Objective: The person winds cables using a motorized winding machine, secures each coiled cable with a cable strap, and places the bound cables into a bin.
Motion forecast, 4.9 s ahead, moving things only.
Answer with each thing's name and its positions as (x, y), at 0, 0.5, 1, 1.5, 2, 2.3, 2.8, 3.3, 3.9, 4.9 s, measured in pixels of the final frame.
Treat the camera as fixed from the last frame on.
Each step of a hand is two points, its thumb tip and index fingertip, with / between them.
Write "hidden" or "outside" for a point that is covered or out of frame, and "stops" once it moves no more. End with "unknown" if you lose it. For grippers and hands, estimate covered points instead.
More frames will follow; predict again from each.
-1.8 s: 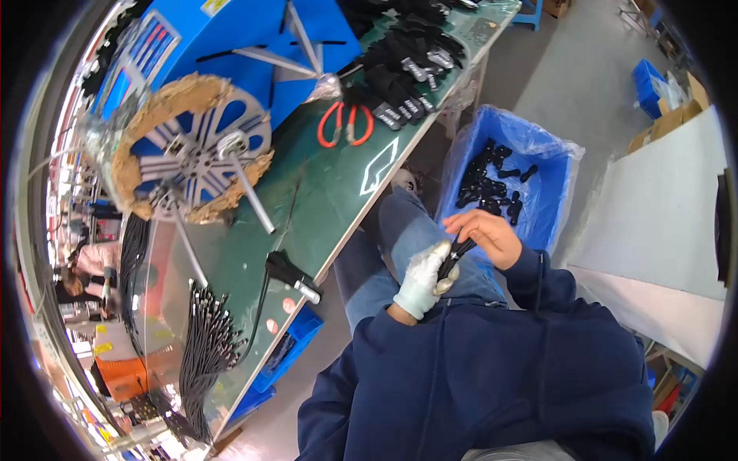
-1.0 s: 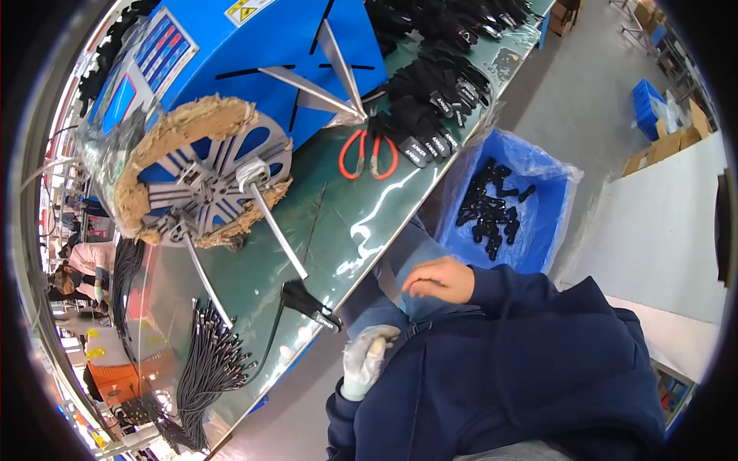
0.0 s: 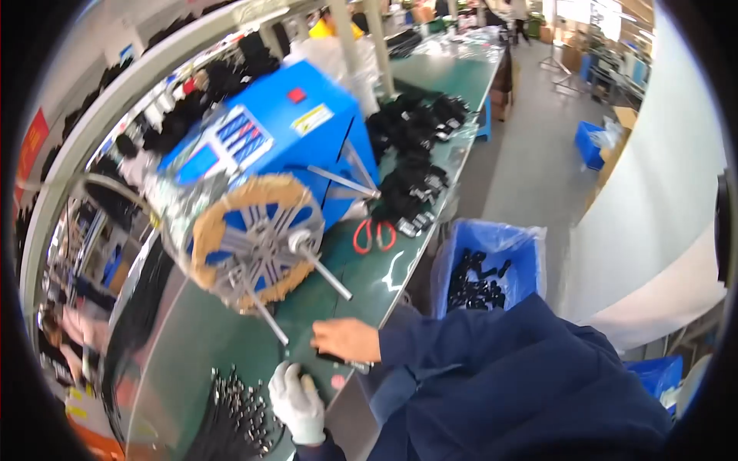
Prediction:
black cable: (290, 422) (290, 422) (290, 422) (277, 452) (338, 341) (324, 353) (337, 352) (277, 258) (259, 300) (304, 299)
black cable strap: hidden hidden (386, 346) (370, 337) (345, 343) (353, 341) (347, 357) hidden hidden hidden
left hand: (306, 379)/(298, 368) (325, 372)/(322, 341) (305, 377)/(298, 360) (289, 367)/(285, 362) (310, 369)/(303, 364) (321, 368)/(316, 364) (335, 361)/(328, 350) (252, 287)/(248, 283) (234, 364)/(237, 360) (282, 352)/(272, 341)
right hand: (323, 354)/(316, 344) (336, 360)/(323, 356) (388, 316)/(388, 309) (372, 320)/(362, 309) (347, 327)/(332, 314) (350, 333)/(335, 325) (347, 354)/(341, 342) (292, 248)/(291, 242) (348, 229)/(344, 212) (306, 312)/(295, 308)

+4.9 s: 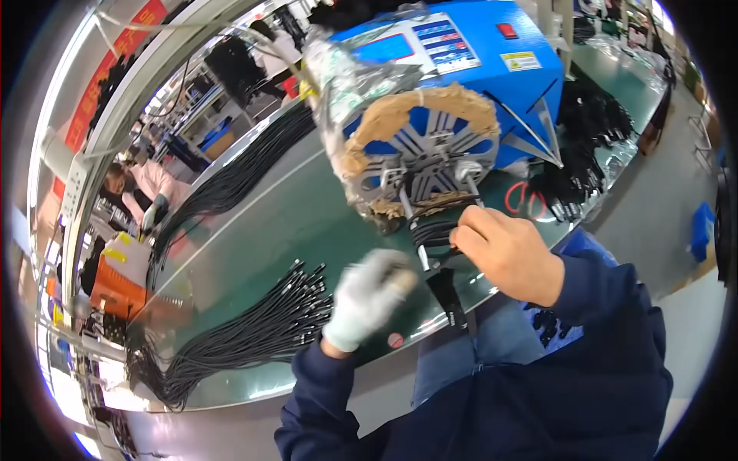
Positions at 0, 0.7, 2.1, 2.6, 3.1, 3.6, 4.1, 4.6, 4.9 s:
black cable: (436, 230) (419, 235) (481, 313) (530, 386) (522, 335) (511, 335) (482, 322) (519, 346) (509, 339)
black cable strap: hidden hidden (535, 336) (504, 358) (511, 347) (518, 336) (525, 323) hidden hidden
left hand: (412, 279)/(403, 263) (452, 244)/(455, 232) (505, 344)/(508, 348) (505, 398)/(517, 382) (521, 382)/(530, 370) (508, 365)/(502, 374) (507, 332)/(503, 350) (529, 365)/(525, 361) (519, 370)/(511, 370)
right hand: (469, 250)/(463, 241) (452, 245)/(457, 237) (542, 335)/(522, 335) (502, 380)/(498, 371) (527, 335)/(522, 325) (519, 348)/(514, 337) (564, 329)/(554, 311) (504, 322)/(501, 348) (517, 310)/(479, 330)

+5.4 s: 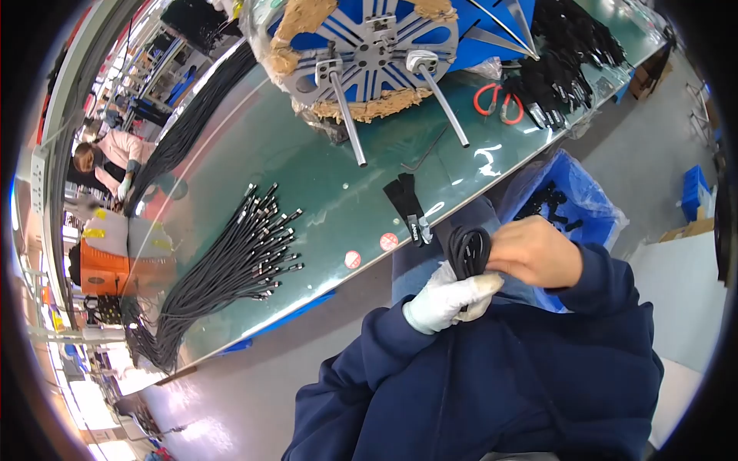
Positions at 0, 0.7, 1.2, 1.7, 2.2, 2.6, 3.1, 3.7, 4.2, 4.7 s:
black cable: (468, 254) (478, 254) (486, 255) (475, 244) (482, 244) hidden hidden hidden hidden hidden
black cable strap: hidden hidden hidden hidden hidden hidden hidden (409, 199) (460, 251) (453, 251)
left hand: (493, 278)/(478, 299) (481, 279)/(473, 273) (494, 318)/(483, 313) (488, 274)/(482, 289) (499, 271)/(485, 252) (522, 296)/(513, 312) (391, 196)/(394, 184) (399, 184)/(400, 170) (405, 187)/(401, 179) (393, 196)/(382, 179)
right hand: (490, 270)/(487, 262) (483, 286)/(477, 278) (484, 262)/(472, 246) (483, 263)/(490, 250) (471, 300)/(493, 272) (544, 236)/(536, 276) (481, 189)/(478, 182) (412, 192)/(413, 183) (462, 239)/(477, 230) (467, 227)/(474, 217)

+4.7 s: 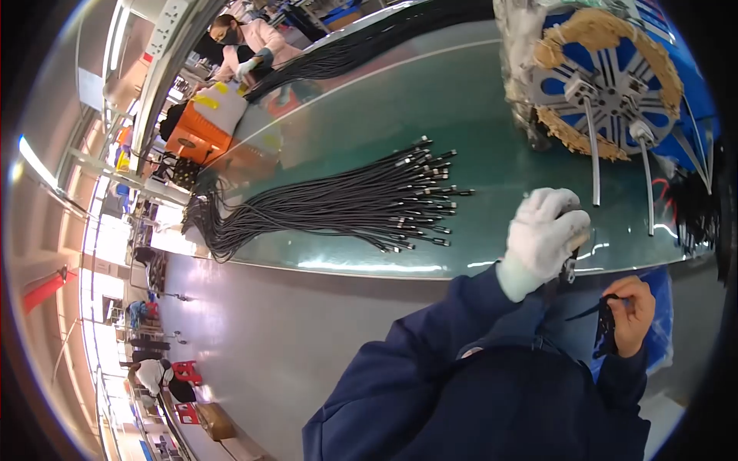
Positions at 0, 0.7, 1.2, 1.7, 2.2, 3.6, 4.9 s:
black cable: hidden (398, 161) (601, 255) (608, 257) (605, 260) (540, 130) (606, 150)
black cable strap: (588, 310) (603, 314) (612, 276) (612, 271) (609, 277) hidden hidden
left hand: (581, 239)/(584, 220) (393, 170)/(393, 165) (579, 263)/(596, 247) (586, 265)/(594, 254) (589, 268)/(595, 261) (482, 155)/(485, 154) (631, 186)/(630, 178)
right hand: (608, 297)/(619, 293) (621, 288)/(627, 280) (621, 270)/(627, 251) (621, 265)/(626, 249) (619, 266)/(626, 252) (679, 182)/(686, 170) (628, 168)/(629, 106)

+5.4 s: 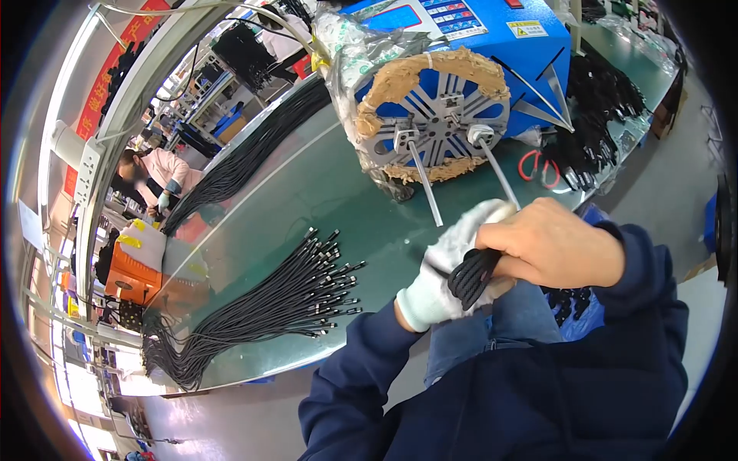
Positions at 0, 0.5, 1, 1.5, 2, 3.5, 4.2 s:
black cable: (473, 274) (520, 284) (503, 286) (525, 323) (543, 358) hidden hidden
left hand: (507, 277)/(505, 219) (546, 315)/(539, 326) (533, 316)/(524, 323) (514, 320)/(517, 303) (522, 404)/(533, 393) (521, 307)/(518, 286) (424, 303)/(425, 304)
right hand: (490, 272)/(498, 251) (603, 255)/(507, 191) (533, 299)/(527, 294) (523, 328)/(516, 323) (534, 345)/(517, 345) (583, 267)/(583, 287) (489, 231)/(474, 223)

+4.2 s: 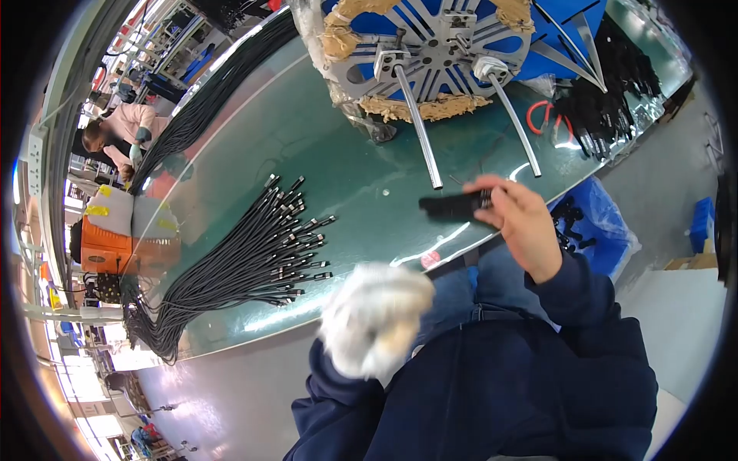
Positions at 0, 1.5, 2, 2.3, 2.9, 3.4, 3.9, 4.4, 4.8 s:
black cable: hidden hidden (259, 215) (298, 232) (464, 238) (470, 246) (496, 238) (448, 51) (388, 77)
black cable strap: hidden (544, 250) (512, 261) (496, 258) (493, 243) (497, 263) (507, 273) (433, 71) (436, 76)
small bunch of black cable straps: (458, 205) (420, 228) (430, 225) stops
left hand: (413, 300)/(414, 303) (421, 271)/(432, 237) (260, 223)/(256, 216) (279, 232)/(276, 223) (438, 261)/(438, 250) (449, 266)/(448, 253) (475, 253)/(479, 234) (420, 58)/(403, 52) (357, 111)/(347, 88)
right hand: (494, 192)/(474, 179) (543, 252)/(553, 240) (527, 243)/(527, 231) (511, 248)/(501, 230) (505, 229)/(500, 204) (494, 246)/(483, 223) (510, 245)/(511, 226) (485, 48)/(493, 45) (529, 60)/(535, 43)

